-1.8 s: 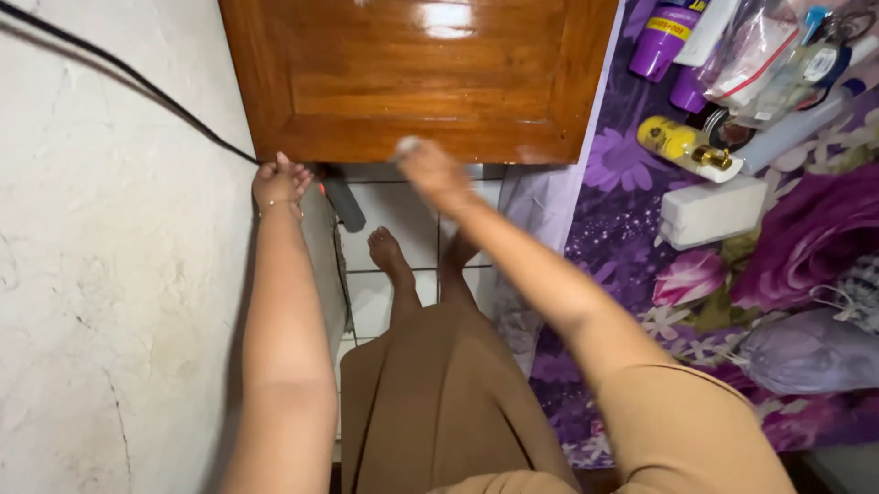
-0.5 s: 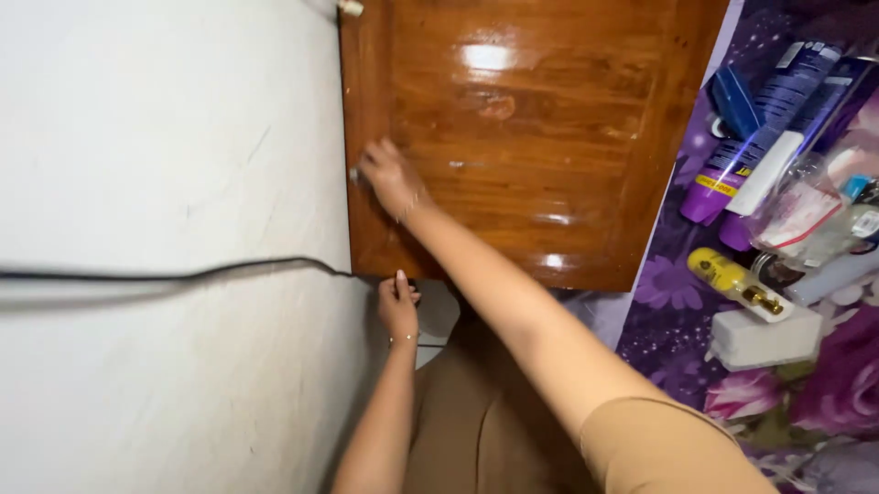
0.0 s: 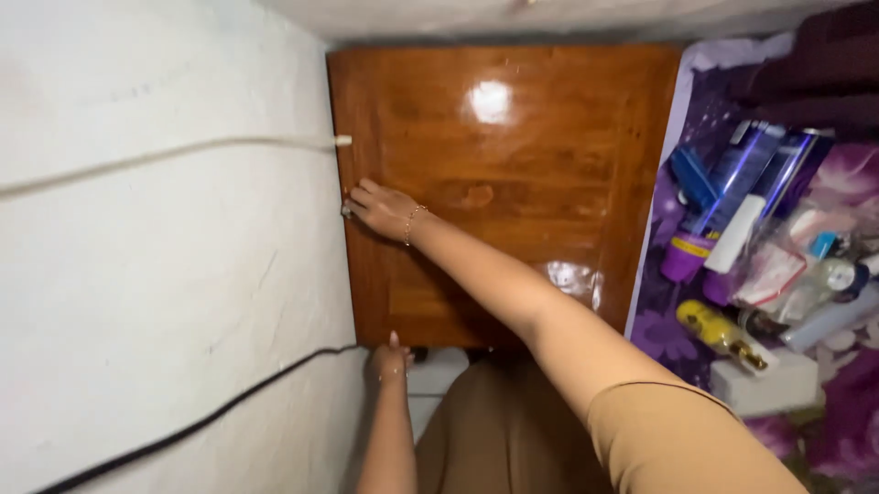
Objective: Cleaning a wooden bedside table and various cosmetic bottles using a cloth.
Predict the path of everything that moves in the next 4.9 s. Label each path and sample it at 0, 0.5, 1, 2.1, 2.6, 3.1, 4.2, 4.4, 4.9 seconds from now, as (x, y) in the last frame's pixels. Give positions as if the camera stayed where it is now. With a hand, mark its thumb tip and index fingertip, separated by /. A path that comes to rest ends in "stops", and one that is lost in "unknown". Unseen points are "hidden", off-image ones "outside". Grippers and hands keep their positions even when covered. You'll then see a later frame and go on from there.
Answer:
small crumpled white cloth: (347, 210) (561, 68) (420, 211) (624, 288) (600, 348) (663, 313) hidden hidden hidden
blue spray can with purple cap: (721, 199) (721, 199) (721, 199) (721, 199) (721, 199) (721, 199) (763, 281) (657, 239) (491, 238)
left hand: (395, 324)/(407, 345) (394, 329)/(407, 350) (387, 337)/(399, 355) (386, 326)/(399, 344) (540, 295)/(523, 300) (669, 239)/(654, 234) (836, 357)/(798, 277) (743, 359)/(708, 230) (544, 265)/(485, 212)
right hand: (359, 205)/(348, 195) (580, 66)/(583, 58) (437, 203)/(439, 199) (629, 294)/(635, 286) (604, 350)/(603, 346) (677, 312)/(675, 304) (752, 250)/(787, 232) (648, 219)/(673, 186) (495, 231)/(500, 184)

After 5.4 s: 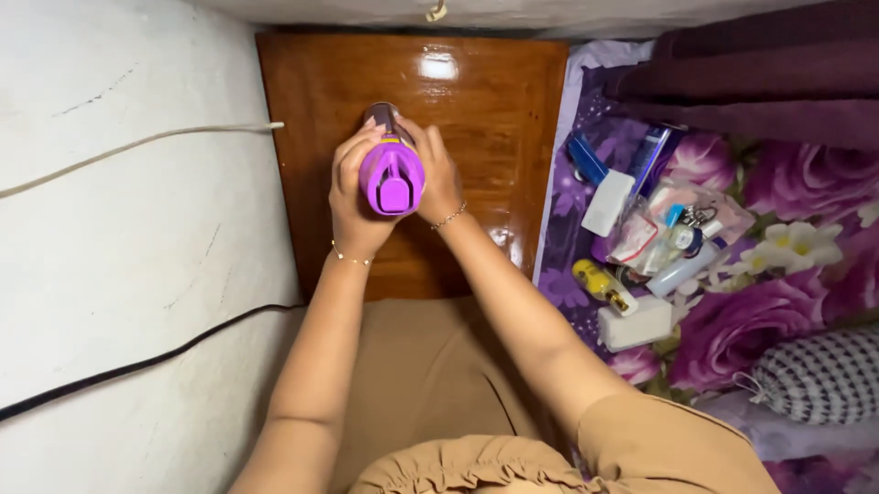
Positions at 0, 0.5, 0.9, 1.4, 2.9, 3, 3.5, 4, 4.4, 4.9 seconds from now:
small crumpled white cloth: hidden (422, 183) (443, 187) (454, 204) hidden hidden hidden hidden (576, 211) (442, 233)
blue spray can with purple cap: (390, 161) (343, 154) (251, 58) (223, 42) (194, 38) stops
blue spray can with purple cap: (648, 165) (648, 165) (648, 165) (648, 165) (648, 165) (669, 143) (688, 142) (826, 198) (572, 180) (302, 88)
left hand: (423, 184)/(376, 142) (391, 175)/(329, 134) (289, 71)/(209, 47) (243, 42)/(135, 24) (617, 175)/(630, 161) (633, 175)/(647, 163) (638, 168)/(648, 157) (620, 184)/(623, 177) (605, 217)/(579, 148) (347, 92)/(258, 79)
right hand: (397, 161)/(401, 120) (388, 197)/(416, 127) (413, 183)/(441, 138) (430, 196)/(452, 159) (638, 178)/(653, 166) (632, 164)/(653, 143) (652, 154)/(686, 159) (857, 215)/(848, 214) (630, 188)/(605, 165) (448, 193)/(422, 194)

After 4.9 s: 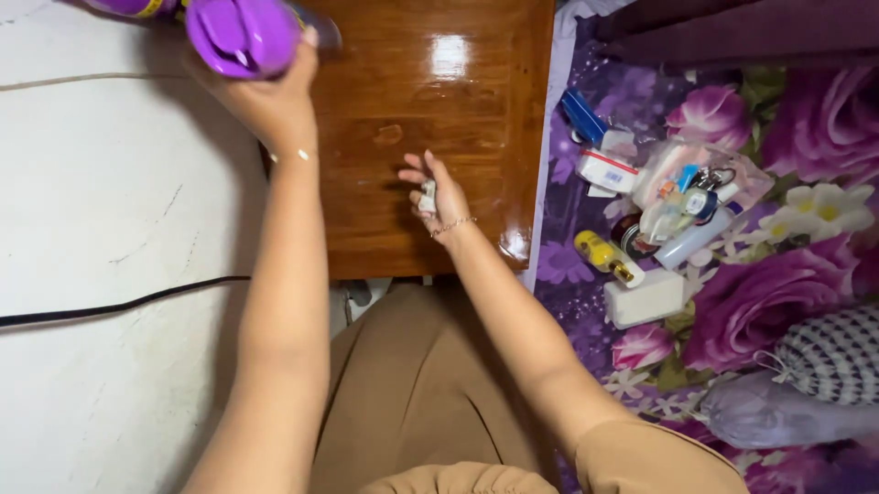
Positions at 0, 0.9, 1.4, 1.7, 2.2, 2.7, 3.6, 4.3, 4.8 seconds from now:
small crumpled white cloth: (427, 198) (443, 202) hidden hidden hidden hidden (474, 130) (437, 152) (471, 186)
blue spray can with purple cap: (261, 34) outside outside stops
pale blue bottle with dark cap: (698, 235) (698, 235) (698, 235) (698, 235) (698, 235) (691, 236) (436, 84) (334, 6) (329, 11)
left hand: (308, 36)/(208, 20) outside (396, 77)/(333, 57) (507, 147)/(511, 125) (650, 241)/(668, 232) (648, 229)/(656, 225) (458, 101)/(427, 55) (361, 12)/outside (347, 2)/outside
right hand: (431, 153)/(405, 157) (452, 169)/(446, 166) (586, 237)/(597, 240) (678, 286)/(697, 292) (658, 245)/(682, 248) (658, 235)/(681, 241) (445, 124)/(471, 73) (415, 142)/(426, 111) (452, 173)/(462, 151)

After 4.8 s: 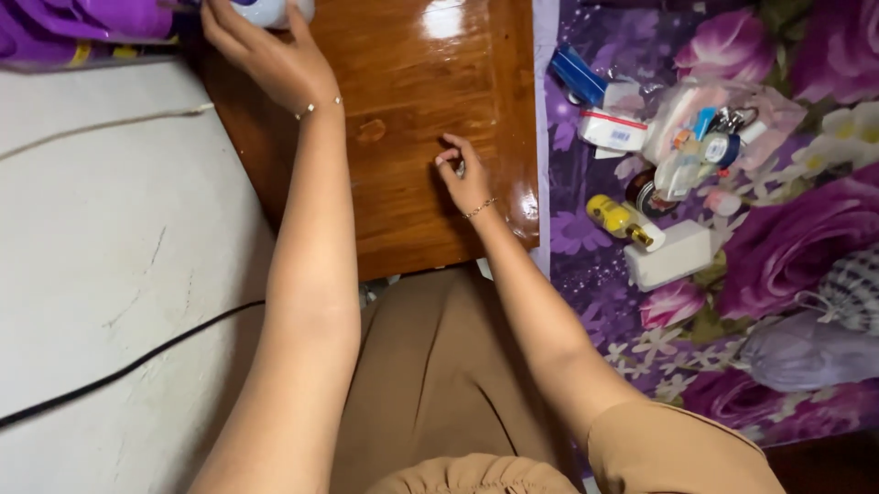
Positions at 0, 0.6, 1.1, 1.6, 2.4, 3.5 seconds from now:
yellow bottle with gold pump: (615, 218) (615, 218) (610, 217) (585, 139) (336, 18) outside
left hand: outside (444, 114)/(436, 91) (532, 132)/(545, 117) (545, 187)/(569, 143) (359, 5)/outside (557, 151)/(560, 139)
right hand: (438, 158)/(445, 133) (583, 186)/(610, 171) (626, 230)/(633, 224) (577, 157)/(599, 156) (437, 134)/(443, 91) (694, 217)/(701, 218)

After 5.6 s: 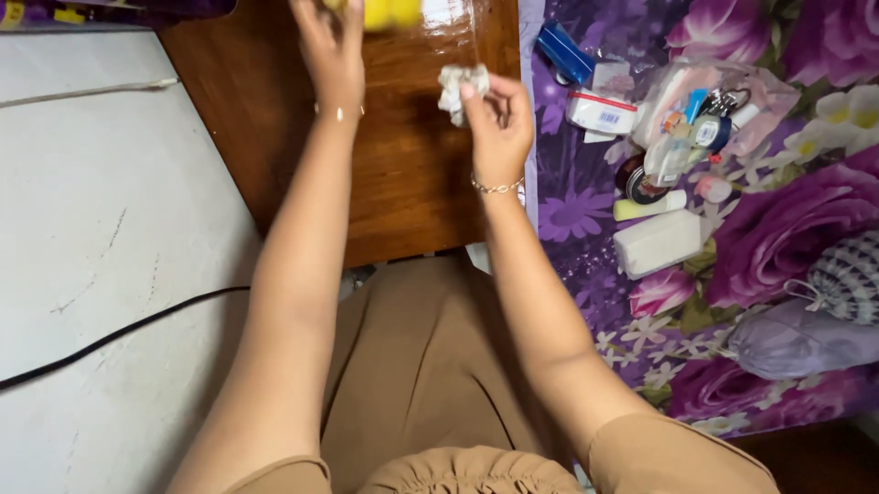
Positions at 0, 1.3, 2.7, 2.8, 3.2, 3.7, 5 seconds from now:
small crumpled white cloth: (460, 91) (456, 150) (488, 150) (543, 122) (490, 110) (546, 115) outside
yellow bottle with gold pump: hidden (399, 214) (408, 209) (407, 217) (432, 203) (458, 201) (219, 182)
right hand: (468, 89)/(489, 77) (420, 155)/(430, 140) (475, 134)/(481, 127) (509, 124)/(505, 121) (481, 130)/(470, 109) (527, 123)/(548, 94) outside

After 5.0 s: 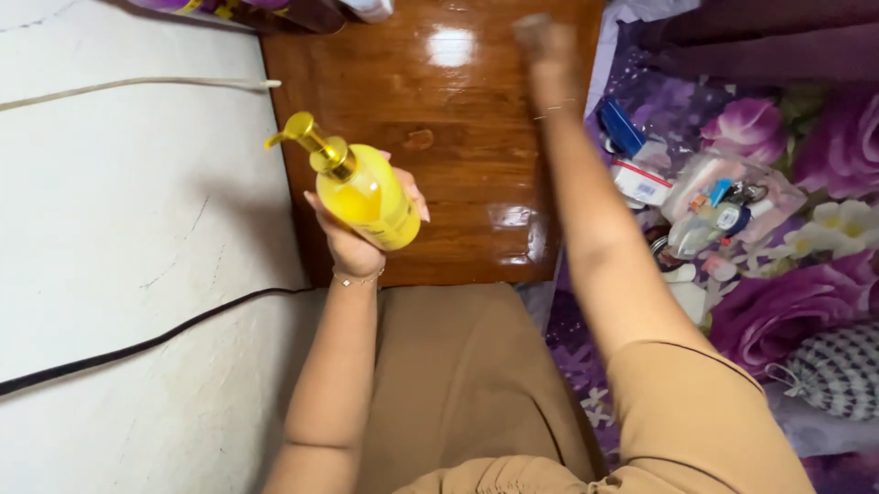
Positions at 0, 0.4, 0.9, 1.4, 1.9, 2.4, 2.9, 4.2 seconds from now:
small crumpled white cloth: (532, 33) (625, 61) (533, 260) (508, 194) (498, 199) (517, 207) (576, 219) (570, 165)
yellow bottle with gold pump: (364, 195) (398, 179) (460, 268) (460, 227) (458, 200) (482, 249) (474, 212) (517, 245)
left hand: (299, 198)/(382, 156) (338, 184)/(422, 163) (415, 224)/(482, 227) (450, 236)/(435, 203) (469, 226)/(428, 177) (494, 295)/(499, 228) (499, 240)/(445, 184) (513, 289)/(492, 199)
right hand: (543, 42)/(543, 39) (633, 61)/(641, 33) (525, 259)/(494, 206) (490, 199)/(488, 179) (496, 208)/(505, 178) (511, 233)/(477, 218) (569, 219)/(579, 169) (571, 175)/(572, 143)

